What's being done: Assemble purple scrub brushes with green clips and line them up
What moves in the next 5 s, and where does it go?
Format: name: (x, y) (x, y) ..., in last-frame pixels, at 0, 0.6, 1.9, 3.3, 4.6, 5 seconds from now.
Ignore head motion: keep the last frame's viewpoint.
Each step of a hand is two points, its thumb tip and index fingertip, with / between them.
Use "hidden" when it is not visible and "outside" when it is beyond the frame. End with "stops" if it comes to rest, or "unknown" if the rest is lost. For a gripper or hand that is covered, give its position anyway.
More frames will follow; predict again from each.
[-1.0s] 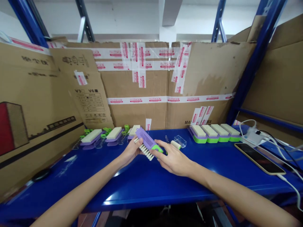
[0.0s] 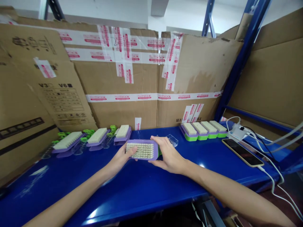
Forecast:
left hand: (138, 145)/(140, 143) (135, 148)/(135, 135) (143, 164)/(143, 144) (144, 164)/(142, 141) (143, 167)/(142, 143) (142, 166)/(142, 143)

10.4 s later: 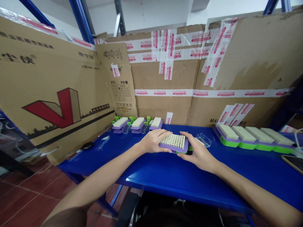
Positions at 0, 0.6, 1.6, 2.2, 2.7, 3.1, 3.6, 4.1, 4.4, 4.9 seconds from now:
right hand: (179, 153)/(179, 132) (179, 152)/(181, 132) (180, 150)/(182, 132) (181, 154)/(181, 133) (181, 156)/(180, 135) (180, 154)/(180, 135) (181, 155)/(180, 135) (183, 157)/(181, 136) stops

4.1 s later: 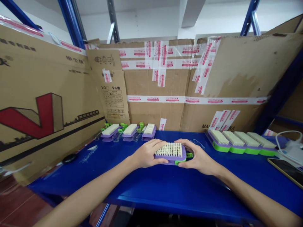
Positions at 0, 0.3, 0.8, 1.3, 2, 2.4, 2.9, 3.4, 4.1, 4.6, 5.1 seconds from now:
left hand: (167, 165)/(168, 144) (167, 164)/(168, 144) (166, 162)/(167, 144) (166, 160)/(167, 144) (166, 159)/(167, 144) (166, 158)/(166, 143) (167, 157)/(167, 141) (169, 162)/(170, 141) (168, 163)/(169, 142) (168, 166)/(169, 142) (168, 163)/(169, 140)
right hand: (177, 166)/(175, 144) (178, 167)/(174, 145) (178, 167)/(174, 146) (178, 166)/(174, 145) (177, 165)/(174, 146) (177, 164)/(175, 145) (177, 162)/(176, 138) stops

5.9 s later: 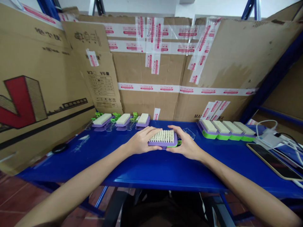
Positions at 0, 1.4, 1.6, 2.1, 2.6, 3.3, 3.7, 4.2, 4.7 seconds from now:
right hand: (166, 150)/(168, 127) (167, 149)/(168, 132) (167, 150)/(167, 135) (167, 151)/(166, 131) (167, 147)/(167, 128) (170, 152)/(167, 131) (170, 152)/(165, 134) (166, 150)/(164, 132) (164, 151)/(166, 128)

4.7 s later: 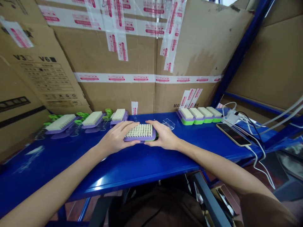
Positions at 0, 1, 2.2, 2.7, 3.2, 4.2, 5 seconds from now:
left hand: (139, 141)/(140, 124) (140, 143)/(141, 125) (137, 141)/(140, 124) (137, 140)/(141, 125) (140, 143)/(142, 127) (142, 145)/(142, 129) (142, 147)/(131, 138)
right hand: (144, 145)/(144, 121) (147, 147)/(143, 123) (146, 146)/(145, 120) (146, 144)/(145, 121) (146, 148)/(144, 123) (147, 149)/(143, 124) (146, 151)/(143, 127)

